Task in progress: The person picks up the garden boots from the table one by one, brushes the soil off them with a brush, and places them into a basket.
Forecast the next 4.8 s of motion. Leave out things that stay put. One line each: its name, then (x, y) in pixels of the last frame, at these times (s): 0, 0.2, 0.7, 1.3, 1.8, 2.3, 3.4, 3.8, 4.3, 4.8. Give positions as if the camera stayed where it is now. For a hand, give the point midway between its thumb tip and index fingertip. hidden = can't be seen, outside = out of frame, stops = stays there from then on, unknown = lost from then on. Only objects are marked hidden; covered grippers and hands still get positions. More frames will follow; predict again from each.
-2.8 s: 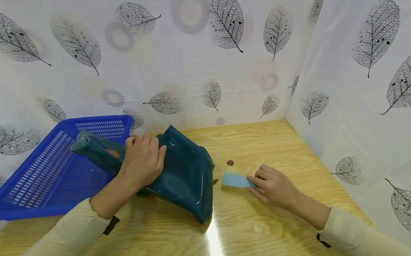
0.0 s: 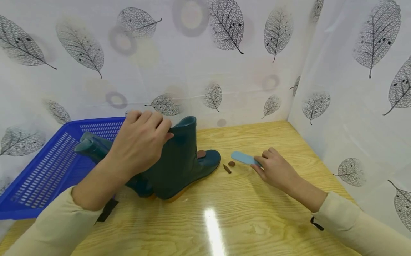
dark green rubber boot: (175, 164) (176, 167) (177, 183) (183, 190) (187, 194) (190, 199) (181, 192) stops
light blue brush: (249, 159) (248, 159) (245, 160) (240, 161) (235, 163) (230, 164) (224, 168) (221, 170) (214, 169) (211, 170)
oblong brown soil clump: (201, 154) (202, 157) (206, 175) stops
left hand: (166, 132) (167, 134) (167, 153) (170, 172) (171, 200) (177, 217) (161, 199) (159, 196) stops
right hand: (254, 164) (253, 164) (249, 164) (244, 166) (240, 168) (234, 167) (228, 171) (225, 172) (218, 172) (215, 172)

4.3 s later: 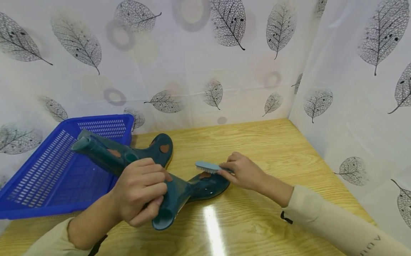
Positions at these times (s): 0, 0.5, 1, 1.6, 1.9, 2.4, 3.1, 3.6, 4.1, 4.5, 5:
light blue brush: (215, 169) (211, 169) (223, 167) (209, 172) (204, 173) (213, 170) (222, 169) (210, 173) (226, 165) (238, 160) (238, 156)
oblong brown soil clump: (205, 175) (207, 174) (208, 173) hidden hidden hidden (213, 176) (213, 175) (214, 173) (221, 167) (208, 166)
right hand: (219, 171) (215, 171) (227, 170) (213, 175) (209, 175) (218, 172) (227, 170) (215, 174) (231, 166) (241, 162) (243, 158)

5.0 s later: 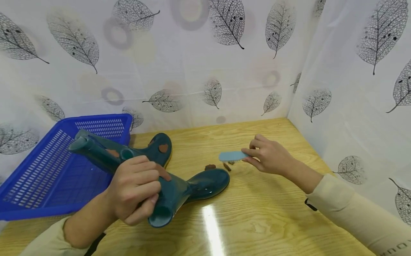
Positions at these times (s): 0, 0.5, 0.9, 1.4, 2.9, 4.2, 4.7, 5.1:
light blue brush: (238, 156) (216, 164) (199, 179) (190, 175) (179, 168) (193, 156) (215, 147) (230, 143)
chunky brown soil clump: (164, 173) (164, 172) (163, 171) (157, 171) (156, 177) (180, 163) stops
left hand: (150, 196) (149, 195) (148, 195) (146, 194) (143, 196) (143, 204) (144, 202) (145, 206)
right hand: (242, 158) (222, 167) (208, 180) (196, 178) (186, 171) (198, 159) (219, 151) (235, 148)

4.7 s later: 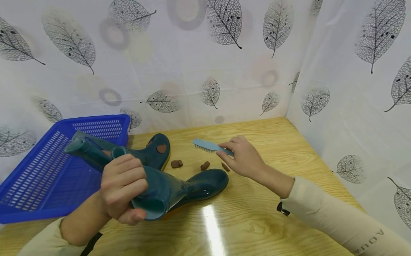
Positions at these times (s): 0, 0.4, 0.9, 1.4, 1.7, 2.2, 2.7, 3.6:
dark green rubber boot: (170, 190) (169, 190) (169, 189) (171, 188) (174, 188) (175, 189) (176, 188) (149, 139)
light blue brush: (213, 147) (228, 143) (241, 142) (248, 144) (248, 147) (246, 148) stops
left hand: (140, 204) (140, 208) (139, 204) (153, 188) (149, 183) (163, 170) (173, 165) (139, 92)
right hand: (217, 151) (233, 148) (246, 147) (255, 149) (254, 151) (252, 152) stops

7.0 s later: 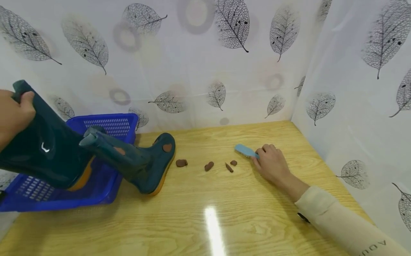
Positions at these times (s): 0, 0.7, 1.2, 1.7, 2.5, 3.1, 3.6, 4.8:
dark green rubber boot: (46, 147) (53, 158) (51, 161) (50, 163) (60, 172) stops
light blue brush: (249, 152) (249, 152) (249, 151) (249, 151) (240, 150) (218, 152) (197, 156) (221, 154)
chunky brown soil clump: (182, 163) (182, 163) (182, 163) (182, 163) (182, 163) (182, 163) (182, 163) (204, 159)
left hand: (19, 100) (19, 116) unknown
right hand: (255, 156) (256, 158) (256, 157) (256, 157) (244, 156) (224, 157) (205, 161) (226, 159)

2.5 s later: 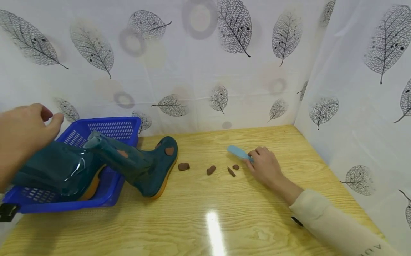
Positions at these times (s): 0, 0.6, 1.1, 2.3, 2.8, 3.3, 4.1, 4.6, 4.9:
dark green rubber boot: (134, 165) (134, 165) (134, 165) (134, 165) (134, 164) (138, 164) (149, 183) (147, 185) (145, 187)
light blue brush: (242, 154) (220, 155) (199, 159) (223, 157) (215, 156) (215, 156) (213, 156) (209, 157) (208, 158)
chunky brown soil clump: (184, 166) (184, 166) (184, 166) (206, 163) stops
left hand: (49, 117) (80, 119) (104, 120) (96, 142) (98, 130) (114, 117) (127, 136) (120, 152) (115, 161)
right hand: (246, 160) (226, 161) (207, 164) (228, 163) (221, 162) (221, 161) (219, 161) stops

